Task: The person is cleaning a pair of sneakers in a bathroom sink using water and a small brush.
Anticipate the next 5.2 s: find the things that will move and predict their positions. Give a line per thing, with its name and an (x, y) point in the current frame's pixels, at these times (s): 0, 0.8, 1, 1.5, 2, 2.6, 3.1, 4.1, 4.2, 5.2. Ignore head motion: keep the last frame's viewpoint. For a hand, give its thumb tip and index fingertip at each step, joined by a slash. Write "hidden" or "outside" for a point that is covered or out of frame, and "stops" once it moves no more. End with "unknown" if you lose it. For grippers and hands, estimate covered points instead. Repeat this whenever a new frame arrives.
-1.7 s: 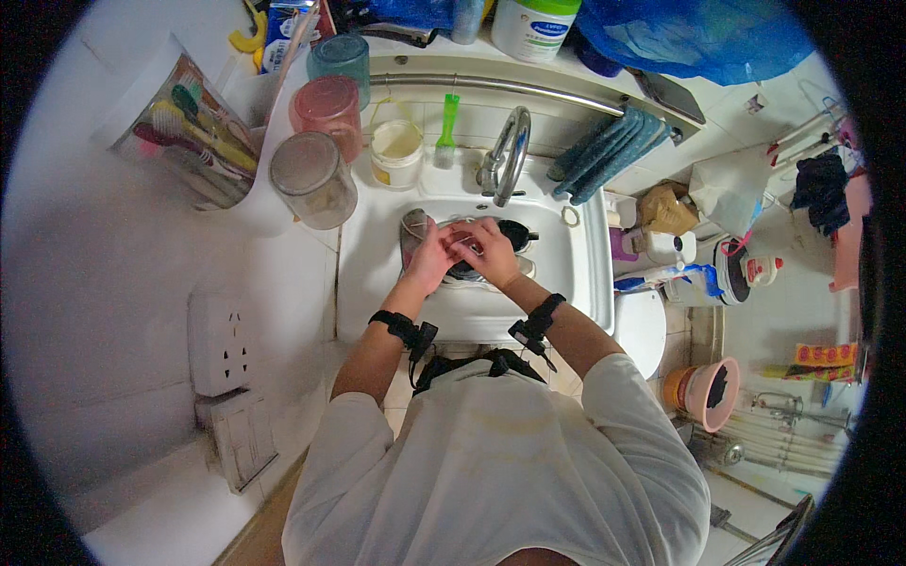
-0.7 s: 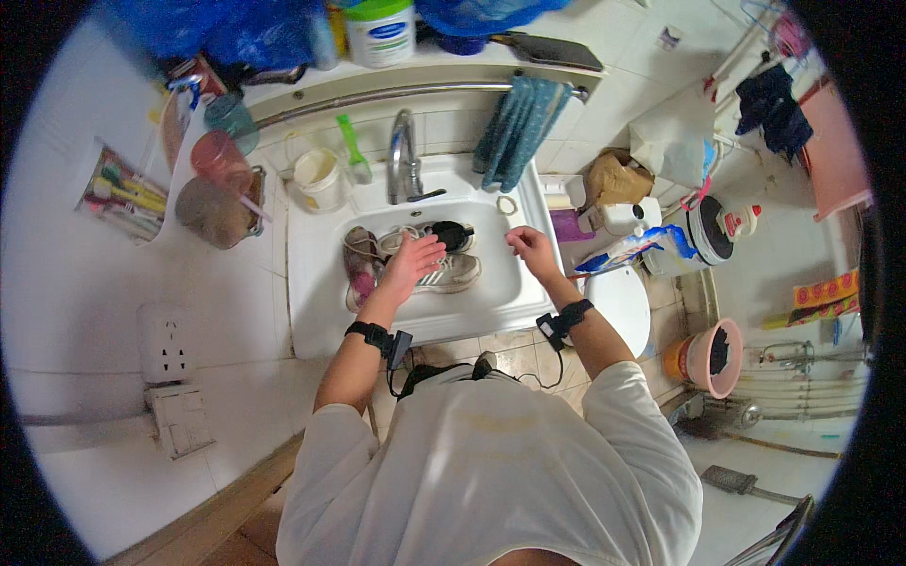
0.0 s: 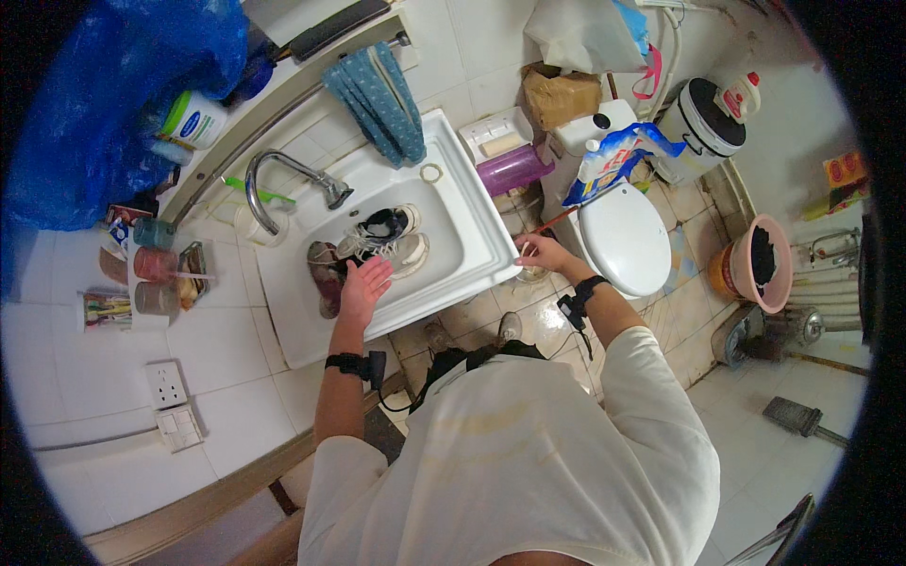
white sneaker with black lining: (394, 256) (394, 256) (394, 256) (394, 256) (393, 262) (385, 272) (378, 275) (368, 273) (368, 273) (370, 264)
white shoelace: (385, 250) (385, 250) (385, 250) (385, 250) (384, 255) (373, 271) (363, 264) (348, 256) (347, 257) (361, 279)
left hand: (348, 259)/(380, 258) (369, 253)/(400, 255) (374, 254)/(399, 258) (373, 300)/(369, 292) (384, 259)/(386, 262) (380, 269)/(379, 280) (370, 271)/(371, 276) (331, 282)/(335, 284) (329, 285)/(333, 287) (341, 293)/(344, 291)
right hand: (518, 261)/(518, 243) (540, 235)/(532, 221) (525, 221)/(521, 218) (452, 222)/(453, 219) (407, 251)/(407, 248) (379, 263)/(378, 263) (372, 254)/(382, 254) (378, 221)/(377, 226) (377, 220)/(375, 222) (403, 257)/(392, 243)

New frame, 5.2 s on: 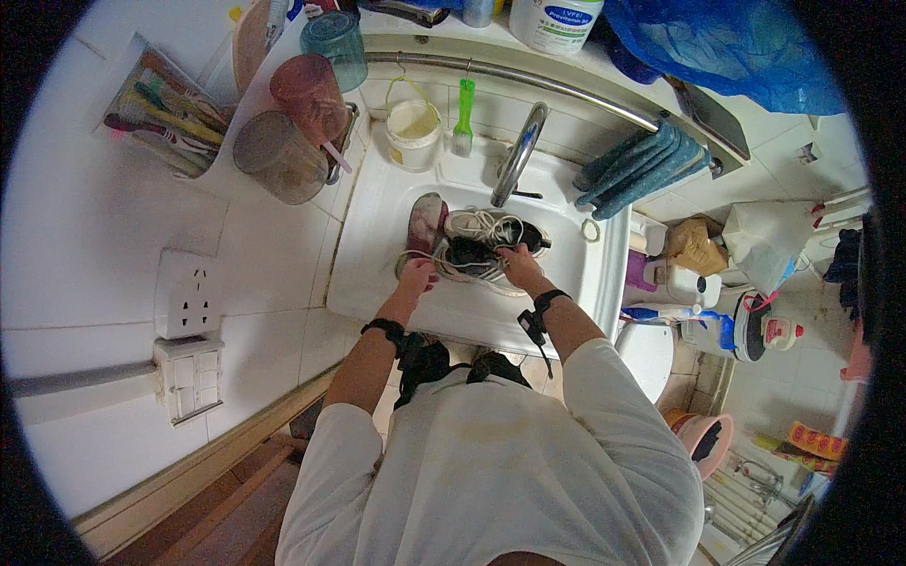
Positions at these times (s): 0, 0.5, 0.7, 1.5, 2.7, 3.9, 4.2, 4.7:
white sneaker with black lining: (484, 263) (482, 265) (485, 268) (494, 273) (528, 274) stops
white shoelace: (456, 265) (480, 270) (485, 268) (501, 270) (525, 272) stops
left hand: (426, 263)/(426, 260) (471, 276)/(470, 261) (468, 270)/(463, 269) (484, 242)/(485, 239) (502, 249)/(503, 242) (511, 271)/(505, 266) stops
right hand: (501, 270)/(499, 249) (502, 269)/(499, 260) (502, 269)/(499, 262) (512, 269)/(518, 265) (546, 261)/(550, 259) (525, 266)/(528, 261) (523, 271)/(521, 262) (532, 269)/(532, 263)

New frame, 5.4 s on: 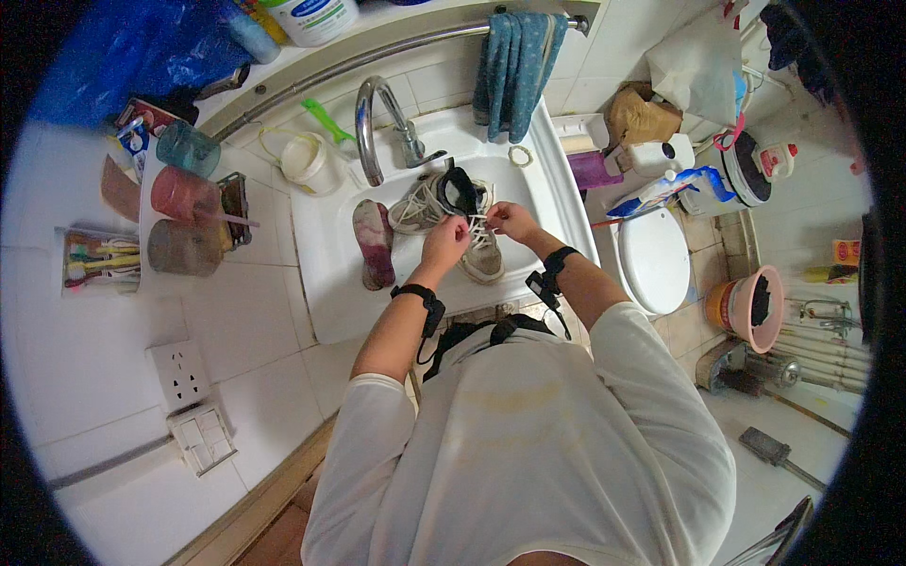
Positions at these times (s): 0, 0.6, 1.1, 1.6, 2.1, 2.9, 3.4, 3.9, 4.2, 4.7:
left hand: (469, 233)/(465, 228) (471, 226)/(466, 220) (468, 231)/(456, 234) (451, 234)/(442, 232) (457, 233)/(449, 233) (459, 210)/(457, 194) (459, 204)/(452, 180) (430, 225)/(421, 191) (410, 244)/(403, 234) (365, 269)/(361, 267)
right hand: (489, 219)/(488, 218) (487, 220)/(490, 217) (471, 224)/(479, 218) (476, 225)/(480, 217) (489, 213)/(492, 211) (486, 200)/(476, 181) (488, 189)/(475, 173) (452, 212)/(444, 202) (417, 224)/(406, 213) (388, 238)/(381, 240)

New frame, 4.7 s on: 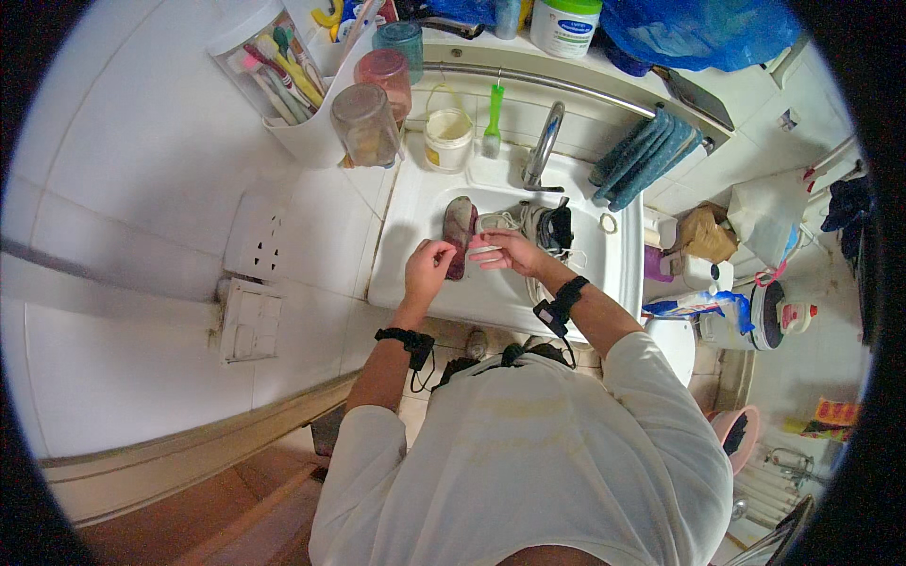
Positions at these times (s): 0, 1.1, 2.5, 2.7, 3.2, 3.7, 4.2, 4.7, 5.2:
white sneaker with black lining: (549, 248) (549, 248) (551, 262) stops
white shoelace: (538, 226) hidden (554, 261) (556, 271) stops
left hand: (454, 252)/(450, 249) (428, 338)/(419, 329) (550, 263)/(544, 248) (557, 238)/(556, 233) (548, 211)/(565, 216) (542, 203)/(563, 212) (552, 200)/(570, 210) (543, 208)/(555, 220) (543, 224)/(546, 234)
right hand: (487, 236)/(476, 235) (524, 249)/(514, 249) (555, 258)/(559, 253) (560, 247)/(555, 245) (549, 245)/(548, 241) (573, 247)/(573, 244) (611, 251)/(605, 251) (624, 314)/(630, 296) (622, 336)/(620, 328)

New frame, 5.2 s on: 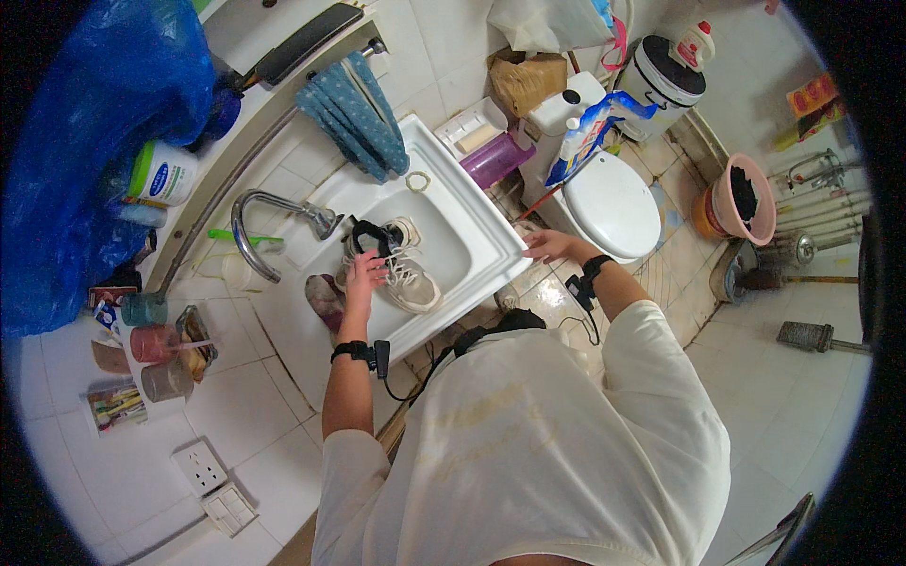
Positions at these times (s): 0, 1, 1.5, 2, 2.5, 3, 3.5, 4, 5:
white shoelace: (402, 269) (404, 269) (400, 268) (397, 264) (396, 270) (391, 266) (381, 281) (400, 272) (383, 276)
left hand: (358, 253)/(376, 249) (398, 262)/(388, 264) (395, 272)/(387, 271) (375, 294)/(368, 293) (385, 275)/(378, 276) (379, 284)/(372, 287) (352, 315)/(348, 318) (391, 264)/(382, 262) (374, 302)/(367, 303)
right hand: (525, 253)/(522, 243) (444, 230)/(441, 227) (405, 257)/(404, 250) (452, 225)/(458, 222) (400, 260)/(399, 251) (412, 243)/(412, 237) (409, 252)/(408, 244) (402, 260)/(407, 252) (407, 257)/(407, 252)

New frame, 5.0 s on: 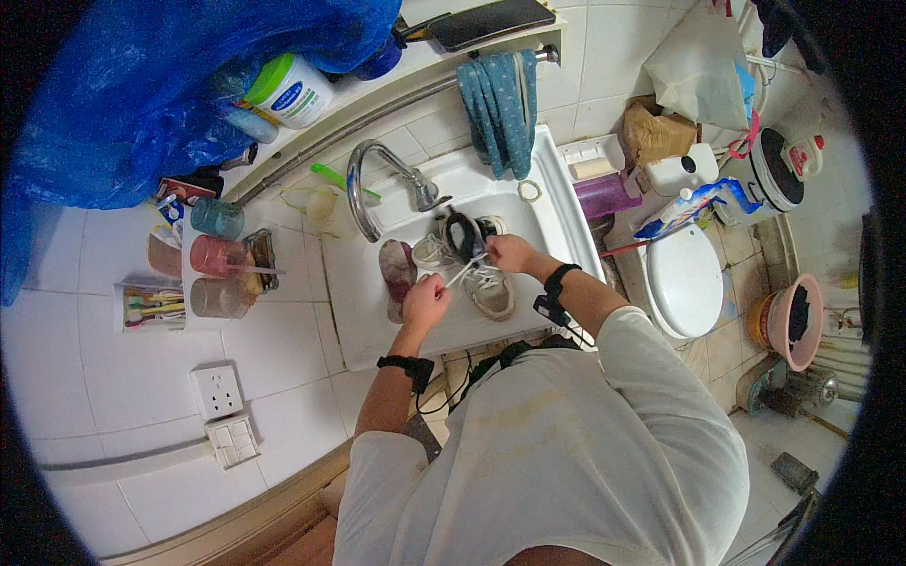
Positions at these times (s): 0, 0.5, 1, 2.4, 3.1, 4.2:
white shoelace: (469, 269) (473, 266) (487, 271) (483, 273) (479, 275) (490, 271)
left hand: (450, 290)/(442, 287) (454, 287)/(444, 282) (479, 267)/(470, 264) (474, 252)/(474, 249) (465, 270)/(465, 257) (485, 268)/(481, 267)
right hand: (494, 258)/(495, 253) (507, 237)/(503, 229) (488, 254)/(485, 248) (486, 254)/(486, 244) (475, 263)/(472, 249) (493, 269)/(496, 261)

